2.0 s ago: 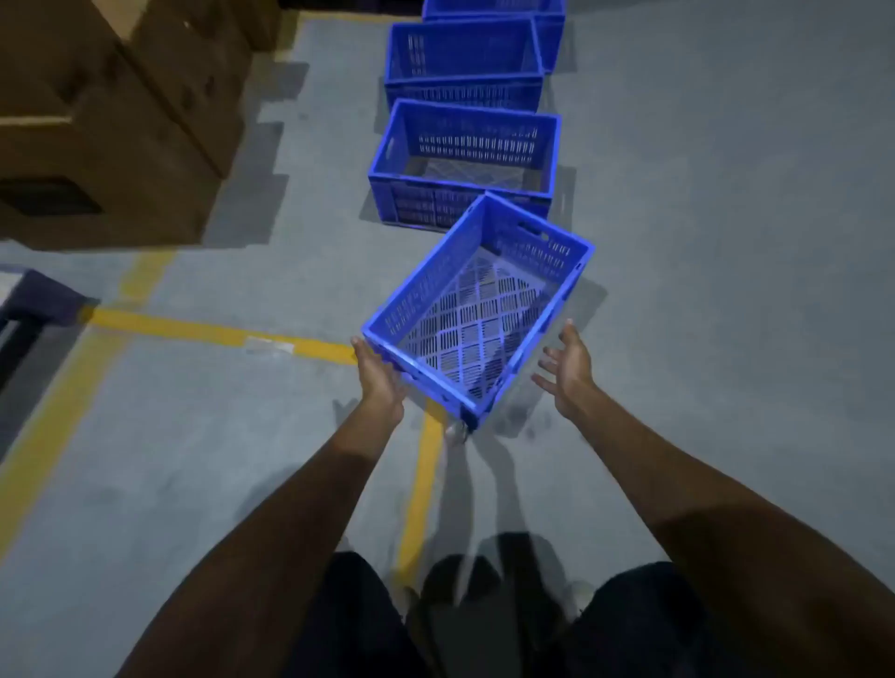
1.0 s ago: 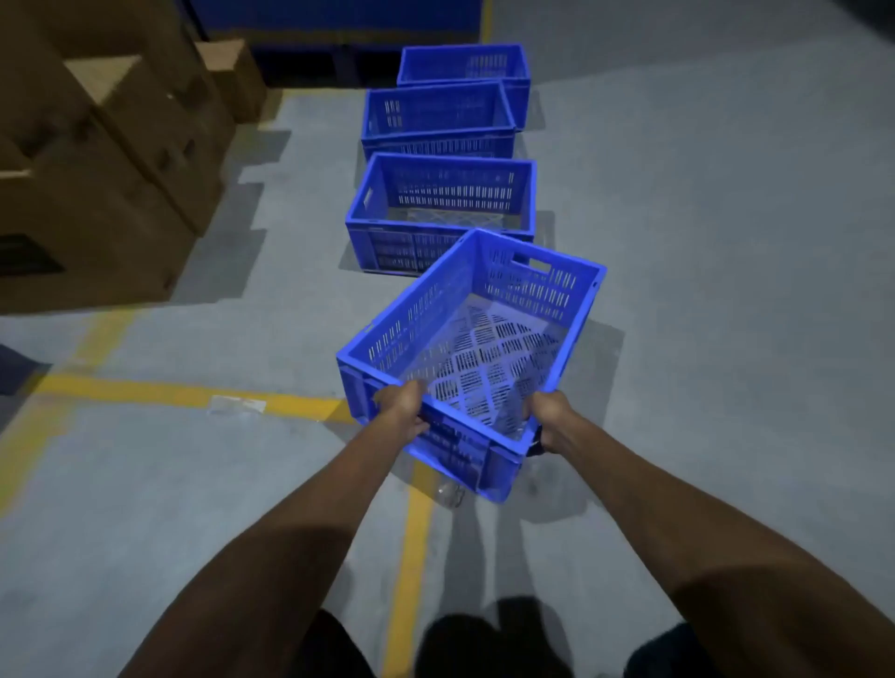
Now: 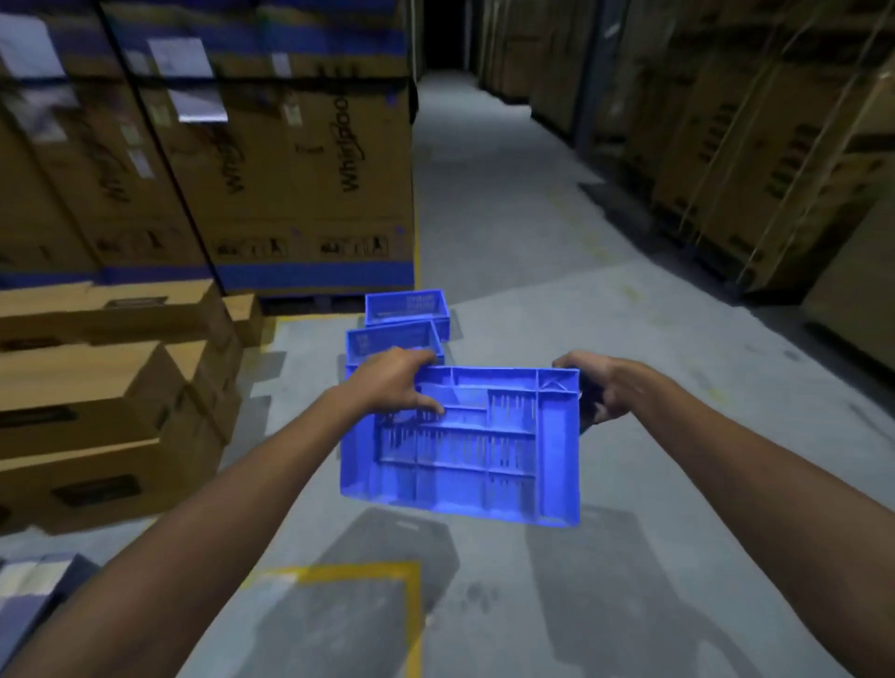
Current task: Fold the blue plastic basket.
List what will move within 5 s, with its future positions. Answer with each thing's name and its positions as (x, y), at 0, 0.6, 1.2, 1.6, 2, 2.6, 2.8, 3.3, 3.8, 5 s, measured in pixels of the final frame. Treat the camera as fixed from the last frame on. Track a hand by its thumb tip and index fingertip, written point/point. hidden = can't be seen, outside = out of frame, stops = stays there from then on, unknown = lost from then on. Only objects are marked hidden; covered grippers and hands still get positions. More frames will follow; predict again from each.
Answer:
blue plastic basket: (461, 442) (603, 426) (794, 355) (811, 355) (865, 302) outside outside outside outside (857, 366)
left hand: (443, 412)/(429, 365) (609, 389)/(572, 354) (798, 308)/(770, 296) (850, 285)/(836, 282) outside outside outside outside outside (829, 368)/(843, 367)
right hand: (553, 381)/(555, 398) (667, 356)/(703, 360) (760, 357)/(781, 318) (821, 315)/(852, 293) outside outside outside outside outside (875, 389)/(878, 389)

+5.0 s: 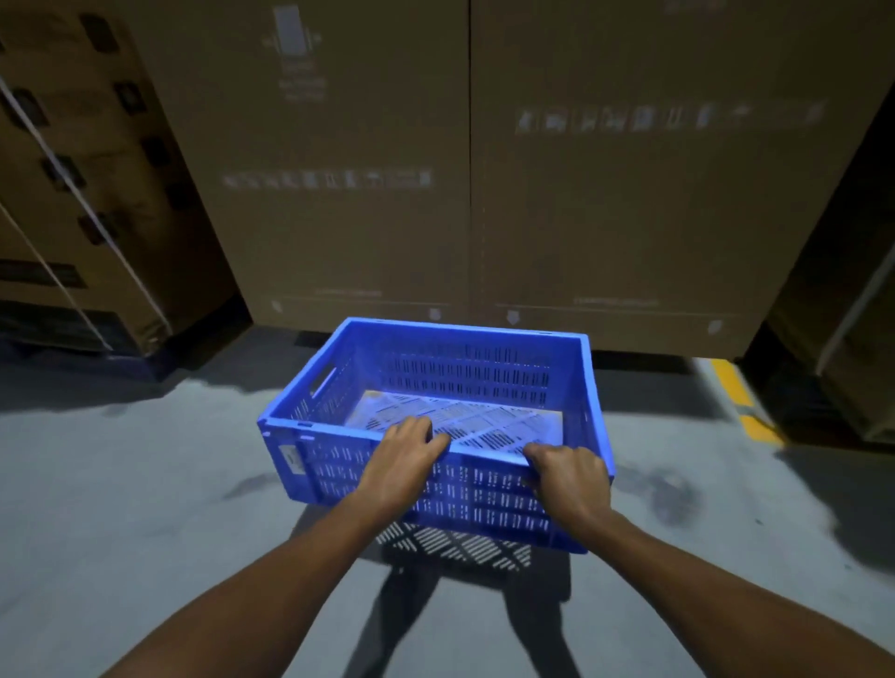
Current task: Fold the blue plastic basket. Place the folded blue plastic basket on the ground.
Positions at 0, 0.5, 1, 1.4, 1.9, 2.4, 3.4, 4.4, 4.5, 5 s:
blue plastic basket: (445, 431) (438, 455) (437, 452) (425, 439) stops
left hand: (407, 486)/(429, 463) (406, 527)/(428, 494) (409, 515)/(430, 476) (444, 464)/(428, 408) outside unknown
right hand: (534, 471)/(537, 464) (532, 544)/(530, 521) (528, 525)/(525, 517) (485, 484)/(507, 426) unknown

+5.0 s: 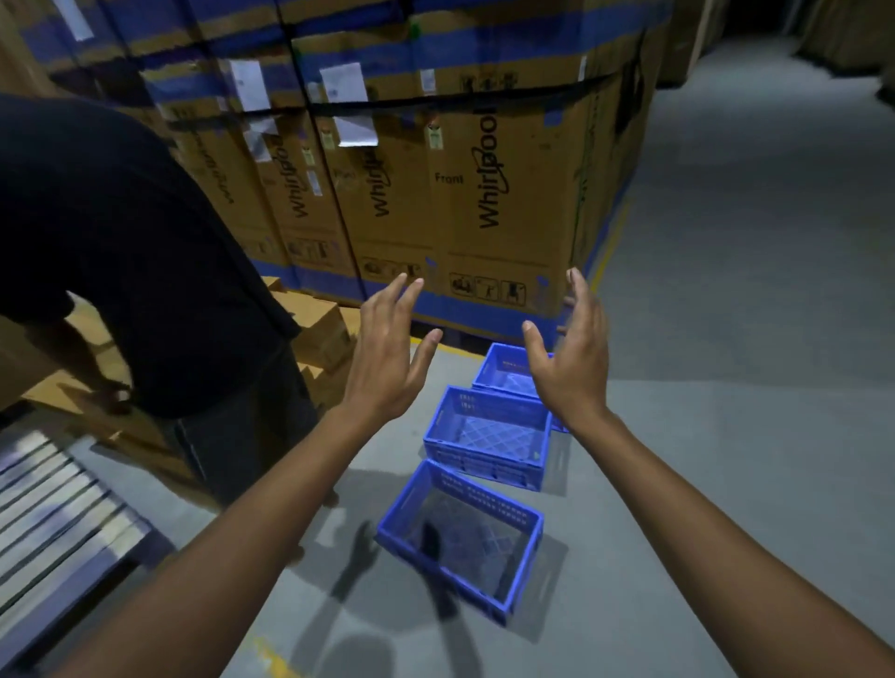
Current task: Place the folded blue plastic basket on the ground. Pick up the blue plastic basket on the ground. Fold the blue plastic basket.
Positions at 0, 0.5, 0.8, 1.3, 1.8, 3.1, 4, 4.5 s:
blue plastic basket: (460, 538) (460, 538) (460, 538) (460, 538) (461, 532) (451, 387) (844, 370) outside
left hand: (437, 327)/(418, 284) (370, 366)/(374, 328) (378, 400)/(381, 366) (440, 537)/(441, 509) (433, 574)/(441, 563) (419, 346)/(424, 315) outside outside
right hand: (529, 319)/(575, 272) (446, 392)/(485, 352) (440, 427)/(470, 391) (460, 550)/(481, 525) (483, 592)/(486, 588) (464, 414)/(520, 412) outside outside

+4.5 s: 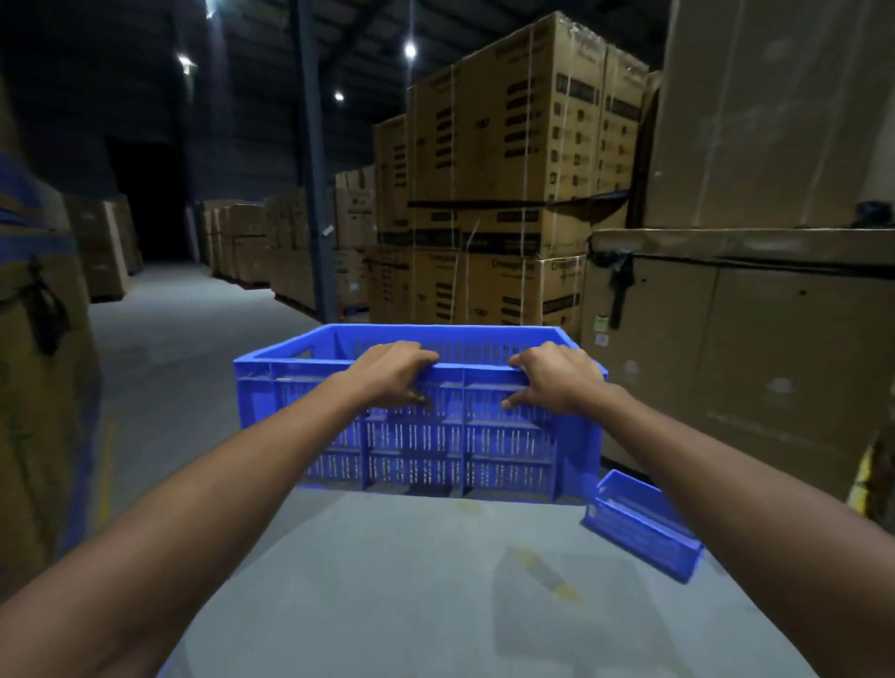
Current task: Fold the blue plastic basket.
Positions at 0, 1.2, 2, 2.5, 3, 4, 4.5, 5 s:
blue plastic basket: (420, 412) (555, 307) (573, 320) (586, 383) (575, 447) (599, 464) (625, 475) (646, 484)
left hand: (430, 403)/(428, 369) (569, 306)/(569, 297) (576, 329)/(574, 320) (590, 395)/(585, 387) (579, 457)/(574, 449) (602, 476)/(598, 468) (628, 487)/(625, 478) (650, 498)/(647, 488)
right hand: (499, 401)/(508, 367) (603, 312)/(618, 301) (597, 333)/(604, 330) (607, 399)/(612, 396) (595, 464)/(601, 462) (619, 482)/(627, 483) (647, 496)/(656, 495) (672, 507)/(679, 506)

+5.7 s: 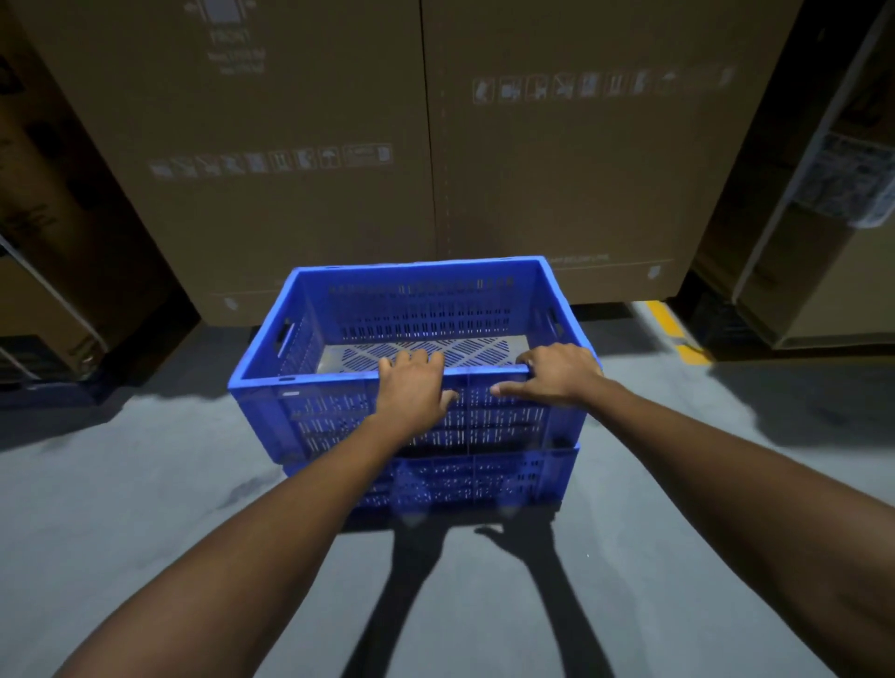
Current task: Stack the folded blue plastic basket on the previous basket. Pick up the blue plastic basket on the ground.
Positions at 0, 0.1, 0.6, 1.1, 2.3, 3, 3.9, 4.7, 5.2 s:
left hand: (457, 388)/(436, 367) (458, 388)/(443, 371) (402, 349)/(371, 315) (391, 356)/(366, 310) unknown
right hand: (491, 383)/(529, 381) (495, 373)/(535, 381) (447, 375)/(472, 343) (424, 376)/(464, 327) unknown

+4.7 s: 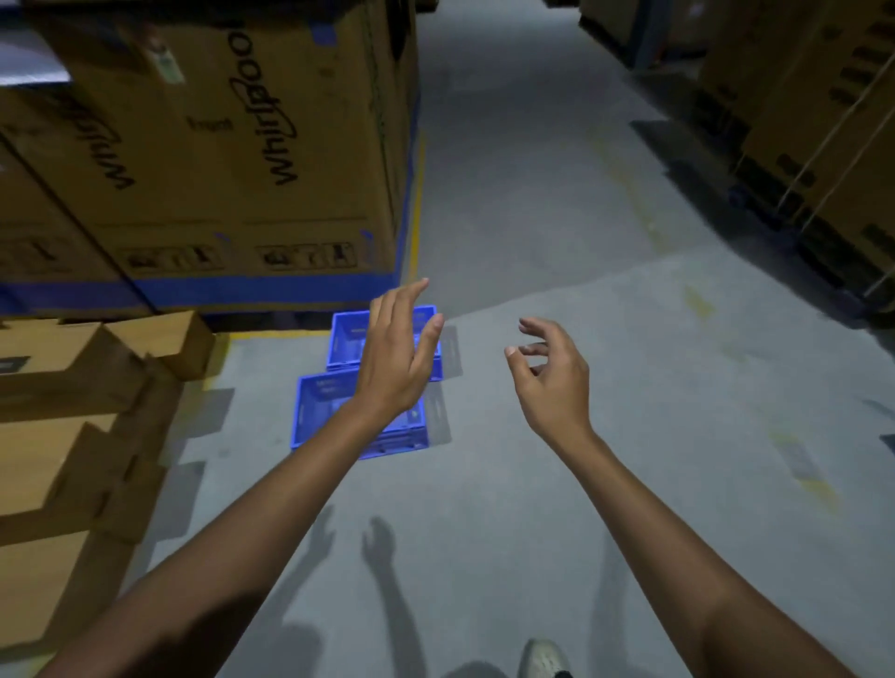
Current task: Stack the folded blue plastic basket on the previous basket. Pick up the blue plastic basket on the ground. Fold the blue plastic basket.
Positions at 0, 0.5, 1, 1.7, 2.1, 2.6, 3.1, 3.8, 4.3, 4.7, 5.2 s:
blue plastic basket: (357, 415) (357, 415) (357, 415) (359, 414) (363, 416) (357, 403) (312, 373) (467, 326) (865, 289) outside outside
left hand: (437, 312)/(426, 285) (340, 327)/(334, 314) (352, 395)/(346, 381) (363, 448)/(363, 430) (353, 442)/(357, 440) (348, 424)/(351, 418) (318, 354)/(309, 332) (483, 304)/(482, 269) (868, 297)/(870, 255) outside outside
right hand: (515, 349)/(524, 321) (406, 350)/(411, 333) (380, 404)/(384, 389) (387, 440)/(392, 431) (396, 438)/(395, 435) (391, 424)/(391, 420) (355, 357)/(377, 339) (549, 359)/(585, 347) outside outside outside

